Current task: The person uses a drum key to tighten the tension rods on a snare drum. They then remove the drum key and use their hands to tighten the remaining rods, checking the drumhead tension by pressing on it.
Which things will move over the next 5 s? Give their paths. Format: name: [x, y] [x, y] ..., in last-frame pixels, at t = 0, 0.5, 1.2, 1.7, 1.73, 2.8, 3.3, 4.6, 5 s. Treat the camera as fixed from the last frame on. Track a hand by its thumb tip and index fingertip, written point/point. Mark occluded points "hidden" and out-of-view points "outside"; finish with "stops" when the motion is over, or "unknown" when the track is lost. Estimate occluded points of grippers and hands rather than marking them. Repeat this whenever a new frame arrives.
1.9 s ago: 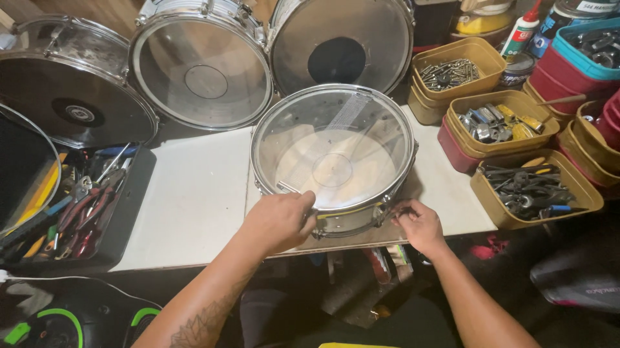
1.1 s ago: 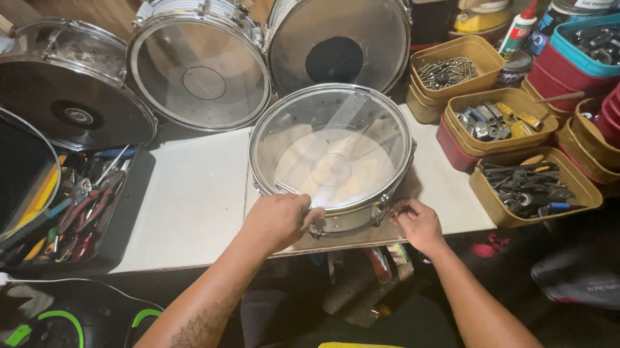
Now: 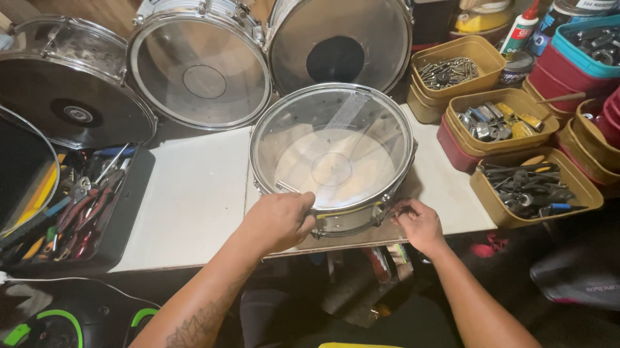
metal tension rod: hidden [312, 211] [234, 210] [205, 231] [204, 231] [231, 223] stops
left hand: [310, 220]/[304, 213] [310, 214]/[299, 215] [232, 198]/[224, 206] [207, 215]/[194, 221] [205, 215]/[194, 220] [209, 222]/[214, 221] [229, 225]/[224, 221] [255, 174]/[250, 169] [252, 168]/[247, 184]

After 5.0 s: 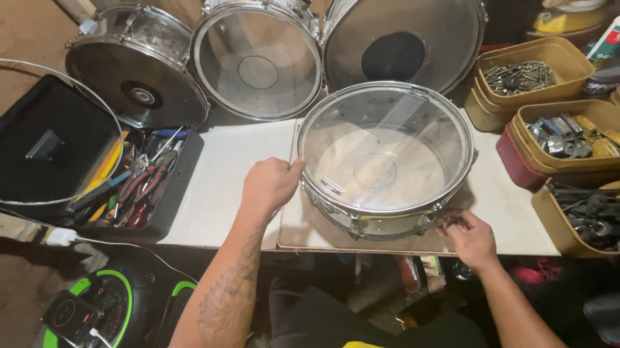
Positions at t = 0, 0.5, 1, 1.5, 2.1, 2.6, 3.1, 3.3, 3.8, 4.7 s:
left hand: [303, 164]/[294, 179] [311, 157]/[305, 179] [306, 148]/[295, 180] [298, 146]/[294, 179] [306, 154]/[301, 186] [304, 149]/[296, 173] [307, 146]/[301, 172] [307, 145]/[302, 176] [312, 149]/[296, 170] [299, 175]/[297, 170]

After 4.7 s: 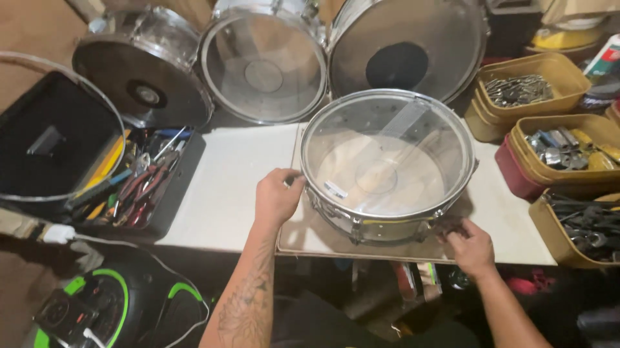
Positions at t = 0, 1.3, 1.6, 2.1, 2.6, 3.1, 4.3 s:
snare drum with clear head and yellow stripe: [387, 165] [387, 165] [387, 165] [387, 165] [385, 169] [382, 175] [371, 185]
left hand: [303, 179]/[300, 174] [305, 174]/[301, 177] [309, 171]/[298, 180] [287, 177]/[301, 183] [316, 221]/[309, 201] [326, 244]/[322, 228] [344, 240]/[333, 235]
right hand: [442, 229]/[442, 228] [439, 230]/[438, 225] [439, 230]/[437, 224] [439, 231]/[438, 226] [453, 235]/[457, 220] [443, 259]/[446, 255] [332, 231]/[340, 230]

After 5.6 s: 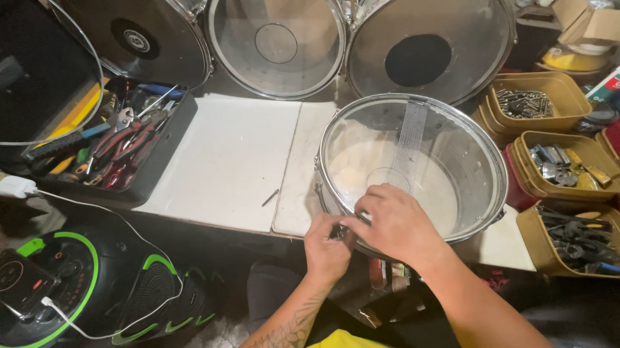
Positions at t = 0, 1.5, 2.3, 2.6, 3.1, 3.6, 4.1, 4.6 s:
metal tension rod: [340, 228] [343, 225] [345, 220] [267, 184] [263, 197] stops
left hand: [355, 226]/[352, 222] [350, 230]/[349, 220] [343, 218]/[342, 217] [267, 191]/[263, 192] [243, 180]/[240, 186] [276, 204]/[269, 203] [305, 187]/[298, 168] [319, 184]/[315, 162]
right hand: [351, 218]/[359, 214] [351, 221]/[355, 209] [351, 205]/[352, 199] [422, 221]/[426, 211] [474, 261]/[476, 253] [461, 251]/[490, 245] [456, 232]/[501, 229] [461, 233]/[507, 228]

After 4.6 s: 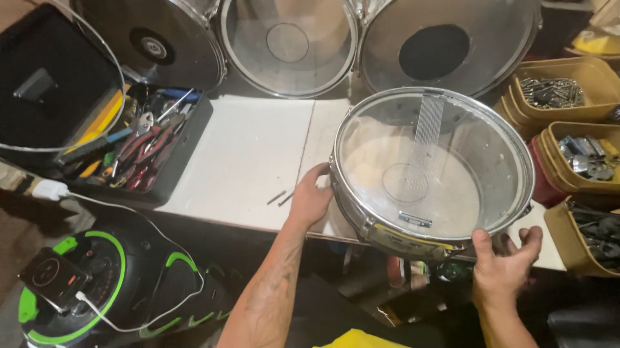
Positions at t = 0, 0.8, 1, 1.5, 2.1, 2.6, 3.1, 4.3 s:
left hand: [332, 185]/[328, 163] [350, 251]/[351, 234] [357, 232]/[360, 214] [375, 228]/[397, 230] [384, 223]/[363, 234] [416, 229]/[394, 238] [418, 220]/[382, 238] [411, 215]/[375, 228]
right hand: [481, 233]/[532, 228] [555, 196]/outside [444, 210]/[465, 189] [415, 205]/[411, 194] [420, 202]/[418, 188] [418, 201]/[418, 187] [445, 188]/[426, 182] [440, 195]/[426, 191]

